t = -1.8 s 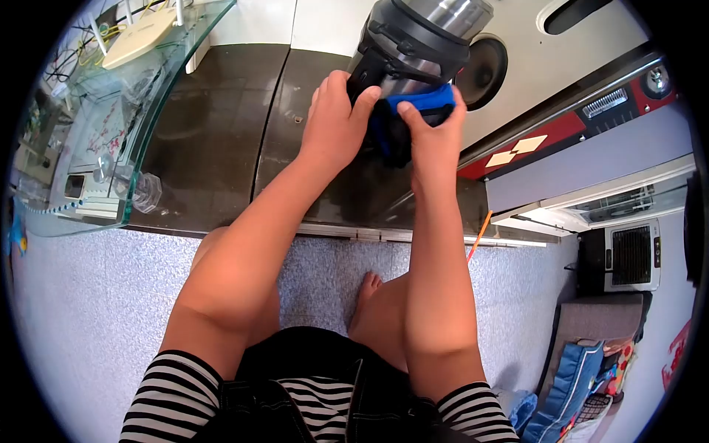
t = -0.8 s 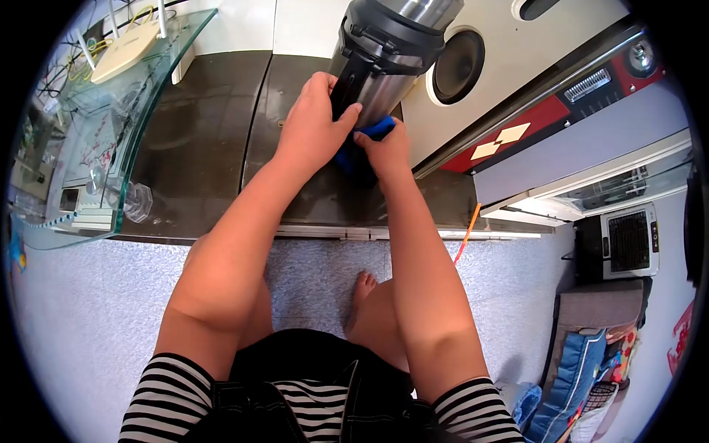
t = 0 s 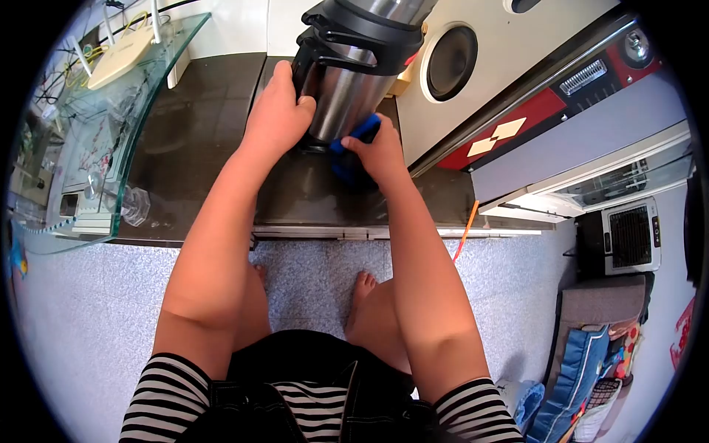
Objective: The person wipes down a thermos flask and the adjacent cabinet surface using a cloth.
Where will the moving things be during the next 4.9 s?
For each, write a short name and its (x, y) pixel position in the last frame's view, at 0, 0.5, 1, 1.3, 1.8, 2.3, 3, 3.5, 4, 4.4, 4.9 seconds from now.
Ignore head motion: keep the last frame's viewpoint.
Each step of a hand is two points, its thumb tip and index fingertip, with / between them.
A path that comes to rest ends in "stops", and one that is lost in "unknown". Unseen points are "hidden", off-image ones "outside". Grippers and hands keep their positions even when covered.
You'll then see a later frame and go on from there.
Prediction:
blue and black cloth: (353, 148) (369, 112) (362, 128) (366, 118) (362, 129) (352, 141) (352, 137) (361, 111) (350, 146) (357, 120) (403, 92)
left hand: (302, 95)/(290, 83) (304, 91)/(290, 76) (305, 97)/(292, 80) (305, 98)/(294, 82) (307, 97)/(294, 81) (311, 97)/(298, 80) (312, 97)/(298, 80) (310, 94)/(299, 75) (310, 99)/(298, 80) (310, 98)/(297, 81) (320, 93)/(297, 41)
right hand: (340, 142)/(372, 114) (360, 99)/(410, 73) (355, 119)/(391, 95) (360, 103)/(400, 81) (357, 119)/(388, 97) (346, 134)/(380, 107) (346, 125)/(380, 102) (366, 101)/(404, 77) (344, 140)/(375, 114) (357, 110)/(396, 83) (397, 97)/(448, 72)

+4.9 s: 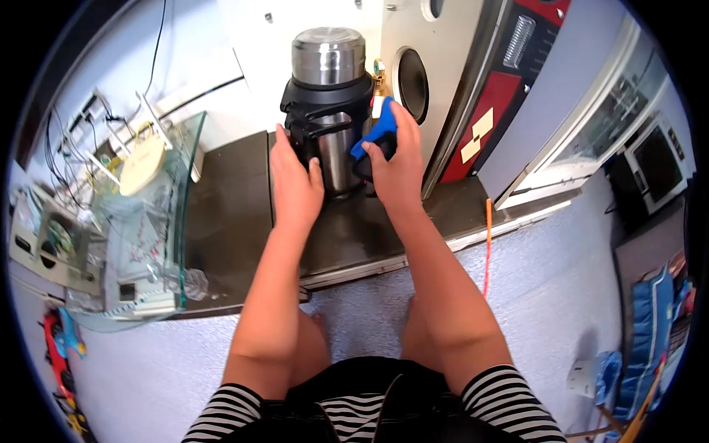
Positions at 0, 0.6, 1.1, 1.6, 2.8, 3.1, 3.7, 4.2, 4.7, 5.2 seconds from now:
blue and black cloth: (374, 137) (360, 136) (361, 138) (334, 152) (347, 143) (348, 143) (354, 142) (458, 122) (443, 168) (511, 21)
left hand: (314, 161)/(279, 127) (310, 156)/(286, 126) (307, 163)/(282, 138) (311, 161)/(284, 138) (311, 159)/(285, 137) (309, 161)/(285, 138) (310, 160)/(285, 138) (310, 163)/(281, 138) (419, 160)/(419, 133) (417, 150)/(423, 142)
right hand: (373, 143)/(402, 105) (363, 152)/(356, 121) (363, 161)/(367, 117) (344, 170)/(336, 139) (358, 163)/(348, 130) (357, 161)/(346, 131) (365, 161)/(355, 128) (452, 135)/(474, 98) (439, 183)/(456, 149) (522, 42)/outside

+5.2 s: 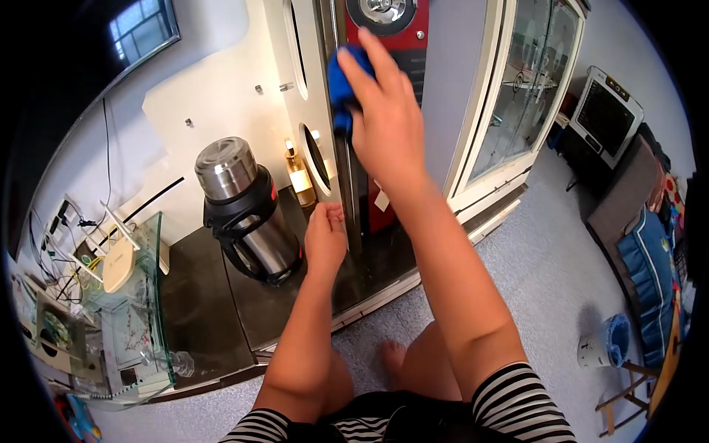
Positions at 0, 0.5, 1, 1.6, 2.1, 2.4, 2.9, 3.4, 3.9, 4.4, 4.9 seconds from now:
blue and black cloth: (346, 84) (353, 210) (356, 241) (361, 229) (357, 253) (356, 254) (359, 231) (356, 257) (359, 221) (356, 246) (388, 187)
left hand: (331, 217)/(335, 207) (334, 222)/(335, 206) (333, 235)/(337, 216) (339, 239)/(340, 217) (329, 248)/(329, 226) (336, 248)/(337, 229) stops
right hand: (366, 97)/(348, 56) (358, 226)/(346, 195) (365, 257)/(354, 231) (364, 234)/(357, 222) (365, 250)/(357, 243) (366, 251)/(357, 245) (365, 234)/(358, 221) (365, 255)/(357, 251) (365, 226)/(359, 210) (363, 248)/(362, 235) (386, 194)/(399, 175)

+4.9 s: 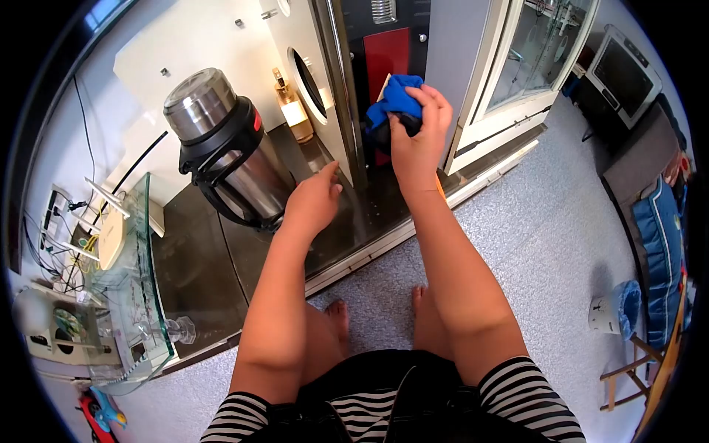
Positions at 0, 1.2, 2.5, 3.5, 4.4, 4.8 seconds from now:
blue and black cloth: (393, 106) (374, 118) (364, 161) (382, 77) (398, 112) (411, 112)
left hand: (336, 187)/(335, 163) (354, 174)/(341, 164) (348, 179)/(338, 159) (351, 184)/(339, 160) stops
right hand: (392, 116)/(406, 91) (379, 136)/(376, 114) (364, 161)/(368, 138) (394, 107)/(385, 62) (396, 120)/(421, 93) (409, 120)/(429, 95)

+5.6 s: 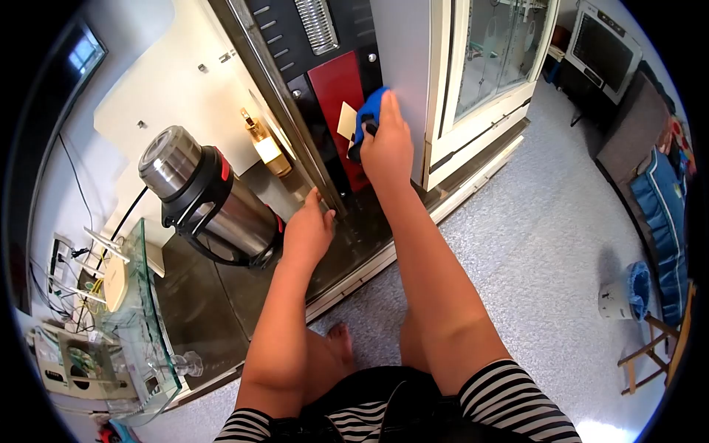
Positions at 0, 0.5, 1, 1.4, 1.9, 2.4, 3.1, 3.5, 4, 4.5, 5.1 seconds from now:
blue and black cloth: (369, 119) (367, 98) (371, 130) (330, 115) (346, 184) (334, 156) (337, 158) (321, 191) (353, 222) (348, 208) (320, 182)
left hand: (330, 212)/(313, 190) (329, 212)/(314, 189) (330, 212)/(314, 190) (329, 214)/(313, 190) (329, 214)/(313, 190) (328, 214)/(314, 189) (322, 214)/(313, 187) (321, 222)/(321, 210) (319, 217)/(316, 190) (315, 215)/(314, 191) (307, 215)/(311, 198)
right hand: (371, 130)/(385, 93) (373, 111)/(380, 71) (374, 132)/(391, 104) (345, 140)/(327, 101) (358, 185)/(342, 175) (346, 166)/(332, 146) (342, 173)/(335, 150) (329, 192)/(320, 174) (351, 225)/(347, 208) (342, 205)/(351, 183) (312, 176)/(334, 154)

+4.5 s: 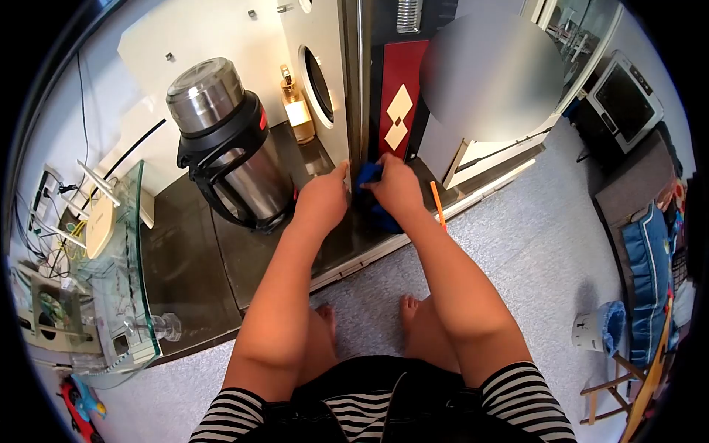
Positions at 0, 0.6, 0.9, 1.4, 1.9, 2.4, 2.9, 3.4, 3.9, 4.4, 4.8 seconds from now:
blue and black cloth: (372, 188) (362, 155) (359, 179) (353, 187) (352, 166) (357, 168) (348, 175) (368, 171) (368, 169) (363, 149) (359, 170)
left hand: (341, 189)/(343, 164) (333, 186)/(338, 170) (325, 164)/(330, 158) (361, 168)/(360, 171) (342, 152)/(329, 147) (339, 149)/(329, 155) (342, 152)/(331, 152) (334, 147)/(360, 147) (332, 171)/(339, 149) (343, 183)/(349, 169) (332, 188)/(337, 184)
right hand: (367, 185)/(381, 164) (356, 147)/(384, 131) (347, 172)/(374, 154) (354, 193)/(358, 163) (368, 166)/(371, 148) (357, 160)/(379, 127) (347, 168)/(344, 155) (362, 168)/(370, 137) (365, 158)/(370, 144) (366, 146)/(381, 112) (360, 161)/(372, 146)

